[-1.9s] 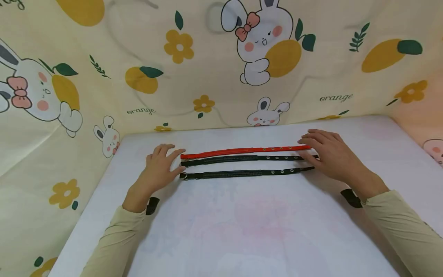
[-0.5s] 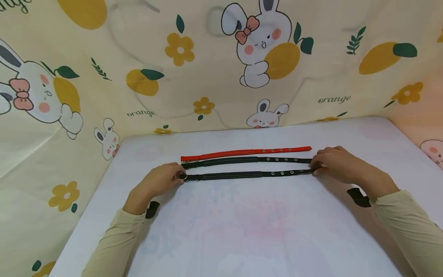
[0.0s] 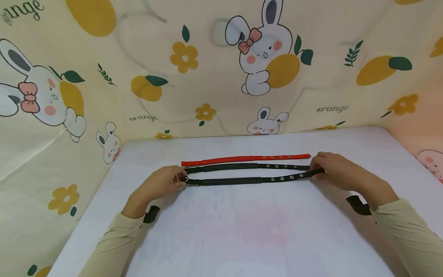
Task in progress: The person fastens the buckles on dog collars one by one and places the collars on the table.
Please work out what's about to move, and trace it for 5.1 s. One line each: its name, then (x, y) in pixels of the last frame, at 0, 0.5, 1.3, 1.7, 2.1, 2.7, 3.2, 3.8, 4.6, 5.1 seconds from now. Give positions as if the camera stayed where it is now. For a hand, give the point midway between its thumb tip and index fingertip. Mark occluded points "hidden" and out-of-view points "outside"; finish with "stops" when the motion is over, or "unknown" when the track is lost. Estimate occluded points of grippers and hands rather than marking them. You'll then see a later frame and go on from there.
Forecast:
black dog collar: (251, 180) (253, 179) (252, 181) (250, 182) (247, 167) (247, 170) (247, 172) (247, 173) stops
left hand: (190, 182) (193, 171) (196, 163) (205, 159) (212, 142) (225, 149) (235, 157) (237, 161) (239, 164) (236, 160)
right hand: (316, 176) (314, 172) (304, 158) (292, 149) (273, 137) (261, 146) (253, 158) (251, 162) (252, 167) (251, 166)

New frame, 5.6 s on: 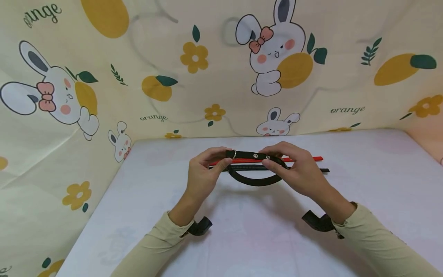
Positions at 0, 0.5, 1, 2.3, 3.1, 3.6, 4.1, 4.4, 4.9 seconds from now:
black dog collar: (256, 169) (257, 169) (256, 172) (256, 177) (252, 180) (254, 176) (251, 174) (249, 172) (252, 176)
left hand: (236, 156) (241, 160) (244, 163) (250, 170) (251, 170) (244, 164) (242, 161) (238, 158) (248, 167)
right hand: (266, 160) (266, 162) (263, 165) (257, 171) (257, 173) (262, 167) (260, 164) stops

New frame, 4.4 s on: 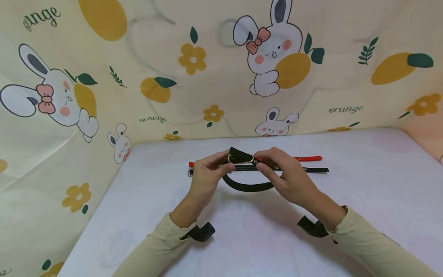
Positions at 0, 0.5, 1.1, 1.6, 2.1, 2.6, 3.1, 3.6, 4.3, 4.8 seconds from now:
left hand: (236, 158) (247, 167) (247, 167) (247, 167) (249, 167) (246, 164) (242, 160) (233, 154) (245, 164) (239, 159)
right hand: (259, 164) (257, 162) (258, 164) (257, 168) (256, 169) (256, 170) (259, 168) (259, 166) (256, 174) (258, 170)

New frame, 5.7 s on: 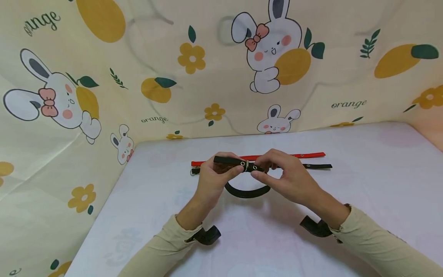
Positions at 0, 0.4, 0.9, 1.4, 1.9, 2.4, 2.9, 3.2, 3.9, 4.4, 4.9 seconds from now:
left hand: (245, 163) (246, 163) (244, 160) (249, 162) (250, 162) (249, 162) (246, 160) (243, 159) (237, 156) (242, 161) (247, 165)
right hand: (257, 172) (257, 173) (257, 168) (265, 159) (264, 161) (263, 161) (260, 163) (258, 166) stops

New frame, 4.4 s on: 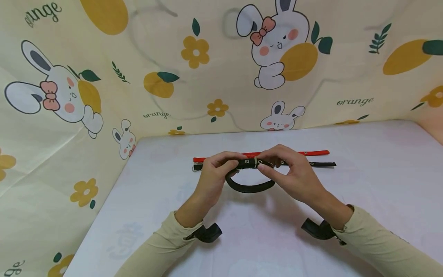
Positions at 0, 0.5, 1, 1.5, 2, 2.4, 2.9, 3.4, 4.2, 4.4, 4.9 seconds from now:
black dog collar: (250, 175) (251, 175) (252, 171) (254, 172) (251, 171) (250, 170) (249, 165) (251, 162) (252, 160) (251, 160) (251, 164)
left hand: (246, 158) (250, 162) (251, 162) (255, 163) (251, 160) (248, 157) (244, 155) (242, 154) (240, 152) (240, 152) (246, 157)
right hand: (262, 165) (261, 166) (262, 166) (262, 164) (263, 162) (263, 161) (267, 159) (270, 155) (272, 150) (271, 152) (268, 154)

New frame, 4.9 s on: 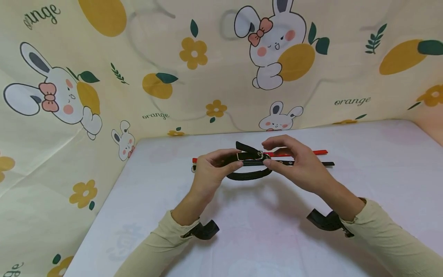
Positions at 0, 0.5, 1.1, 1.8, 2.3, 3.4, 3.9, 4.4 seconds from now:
black dog collar: (250, 164) (254, 174) stops
left hand: (245, 157) (254, 165) (253, 164) (253, 164) (253, 164) (252, 163) (253, 163) (249, 160)
right hand: (267, 154) (261, 159) (262, 158) (263, 165) stops

